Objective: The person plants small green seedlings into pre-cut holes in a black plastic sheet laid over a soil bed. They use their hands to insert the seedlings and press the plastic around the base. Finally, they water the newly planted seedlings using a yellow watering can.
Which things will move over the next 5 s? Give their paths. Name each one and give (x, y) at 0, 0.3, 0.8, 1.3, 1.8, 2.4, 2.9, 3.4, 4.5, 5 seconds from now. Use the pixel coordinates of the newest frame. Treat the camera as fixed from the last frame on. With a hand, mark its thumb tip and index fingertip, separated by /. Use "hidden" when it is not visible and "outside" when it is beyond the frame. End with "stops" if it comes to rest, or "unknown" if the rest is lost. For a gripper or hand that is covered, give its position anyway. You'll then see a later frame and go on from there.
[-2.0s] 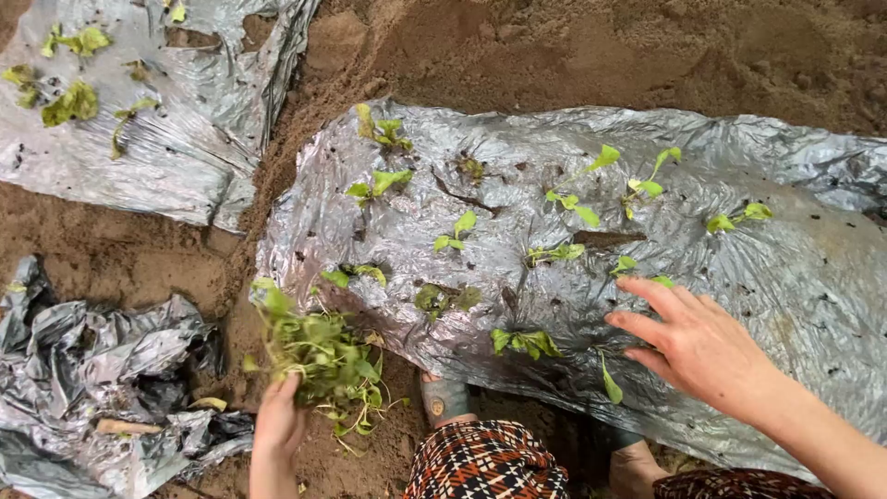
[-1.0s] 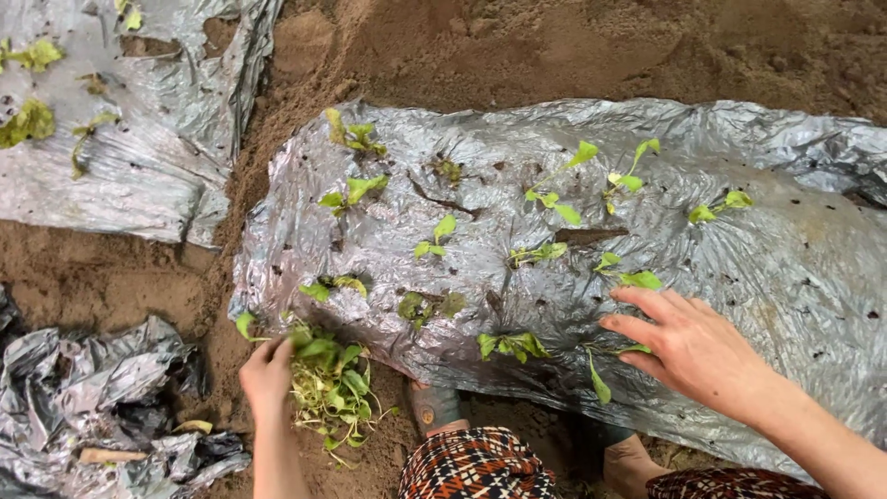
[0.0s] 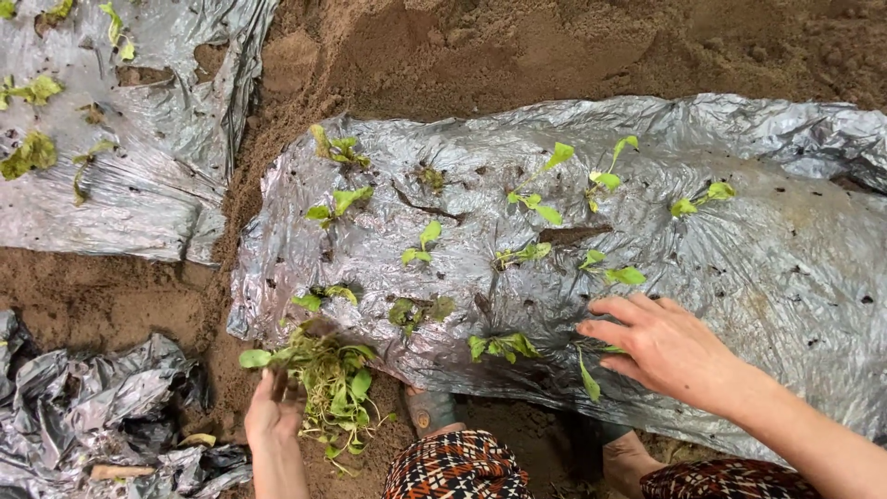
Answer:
wilted yellow-green seedling: (308, 347) (301, 350) (270, 319) (651, 280) (729, 292) (771, 303) (771, 303) (771, 303) (741, 304) hidden
left hand: (264, 377)/(277, 374) (273, 376)/(273, 371) (282, 359)/(276, 348) (613, 282)/(620, 273) (656, 347)/(677, 311) (645, 343)/(662, 322) (642, 344)/(660, 322) (640, 345)/(660, 322) (633, 340)/(652, 307) (634, 341)/(653, 308)
right hand: (605, 364)/(583, 330) (604, 365)/(582, 331) (605, 369)/(581, 332) (638, 308)/(642, 257) (718, 312)/(726, 288) (665, 297)/(678, 285) (674, 283)/(680, 281) (671, 284)/(679, 280) (741, 310)/(736, 307) (692, 317)/(702, 319)

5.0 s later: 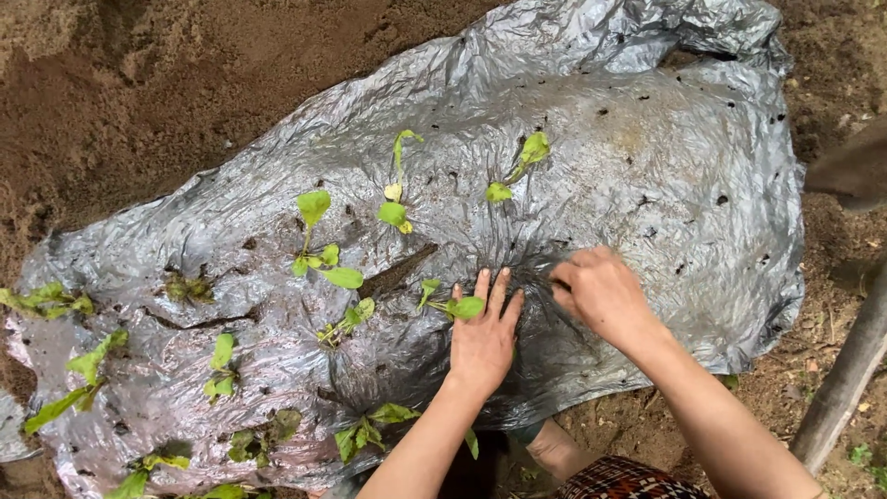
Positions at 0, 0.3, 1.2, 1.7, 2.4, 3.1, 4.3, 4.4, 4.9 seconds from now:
left hand: (512, 337)/(519, 294) (511, 337)/(519, 294) (511, 336)/(519, 295) (511, 335)/(519, 295) (510, 334)/(519, 294) (510, 334)/(519, 295) (510, 333)/(519, 294) (511, 332)/(519, 294) (515, 356)/(522, 322)
right hand: (557, 292)/(567, 289) (559, 298)/(564, 297) (549, 284)/(549, 287) (542, 281)/(547, 282) (547, 283)/(545, 282) (538, 278)/(538, 287) (524, 275)/(524, 278) (528, 279)/(524, 271) (516, 270)/(519, 276)

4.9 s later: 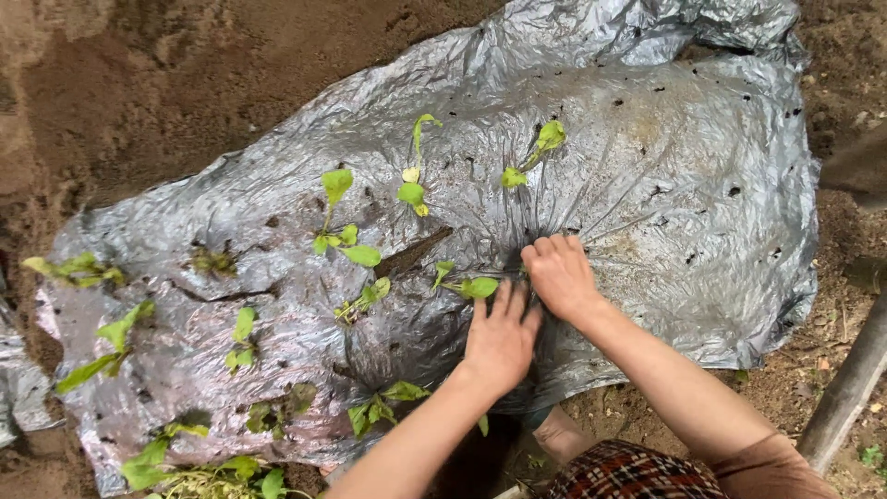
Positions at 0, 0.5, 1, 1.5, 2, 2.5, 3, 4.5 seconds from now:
long-stemmed green seedling: hidden hidden hidden hidden (167, 462) (180, 459) (134, 496) (667, 294)
left hand: (529, 343)/(536, 310) (216, 454)/(180, 411) outside/(258, 495) outside (228, 465)/(226, 469) (228, 464)/(232, 473) outside (542, 388)/(560, 359)
right hand: (531, 261)/(534, 266) (544, 282)/(543, 233) (473, 396)/(436, 359) (494, 404)/(454, 363) (496, 404)/(459, 357) (494, 410)/(454, 365) (487, 417)/(450, 369) (570, 327)/(575, 324)

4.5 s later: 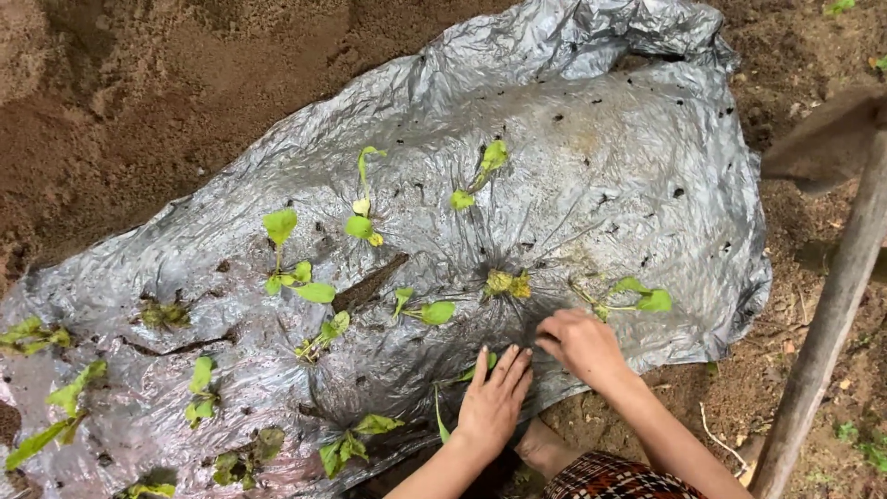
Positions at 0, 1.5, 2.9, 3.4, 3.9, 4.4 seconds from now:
long-stemmed green seedling: (626, 297) (633, 292) (526, 358) (535, 362) (536, 368) (536, 370)
left hand: (518, 402)/(533, 370) (521, 426)/(539, 395) (520, 381)/(519, 362) (520, 376)/(519, 372) (523, 371)/(523, 370) (520, 382)/(529, 378)
right hand: (538, 338)/(543, 335) (579, 300)/(583, 303) (538, 373)/(529, 359) (528, 390)/(515, 346) (533, 384)/(526, 370) (534, 394)/(516, 359)

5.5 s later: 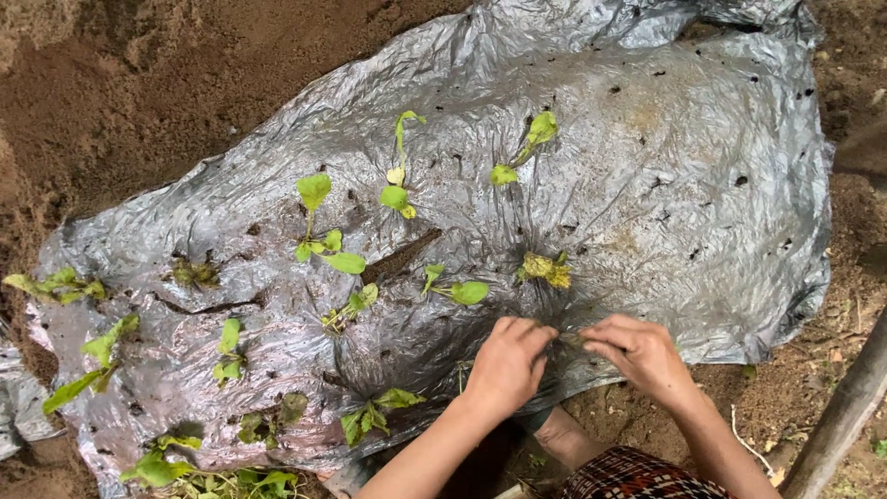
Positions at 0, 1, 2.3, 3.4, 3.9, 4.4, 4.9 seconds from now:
long-stemmed green seedling: (571, 340) (629, 326) (611, 326) (604, 316) stops
left hand: (541, 358)/(554, 332) (521, 373)/(545, 347) (523, 370)/(543, 338) outside outside outside outside
right hand: (582, 352)/(579, 335) (583, 335)/(561, 337) (560, 341)/(557, 341) (427, 424)/(391, 428) (430, 437)/(408, 410) (435, 449)/(408, 425) (471, 448)/(444, 416)

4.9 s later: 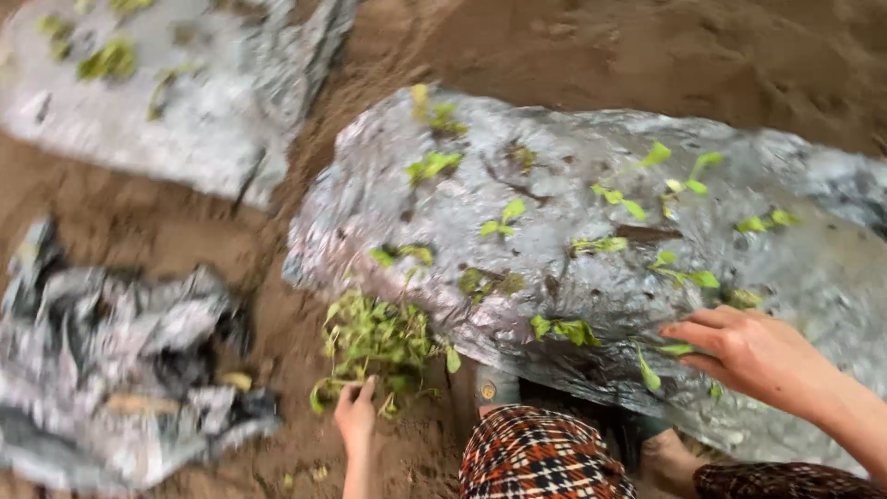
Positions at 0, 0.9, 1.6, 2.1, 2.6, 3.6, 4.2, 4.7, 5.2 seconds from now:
small dark green seedling: hidden (418, 307) (376, 291) (588, 260) (834, 323) (858, 314) (813, 316) (844, 257) hidden
left hand: (372, 379)/(372, 380) (402, 330)/(397, 279) (352, 310)/(355, 304) (590, 248)/(580, 243) (784, 328)/(792, 302) (777, 285)/(790, 259) (782, 284)/(804, 255) stops
right hand: (682, 362)/(665, 332) (686, 368)/(667, 338) (722, 370)/(706, 343) (730, 335)/(710, 327) (852, 315)/(867, 341) (799, 231)/(802, 233) (807, 331)/(820, 316) (834, 255)/(836, 246) (792, 254)/(789, 255)

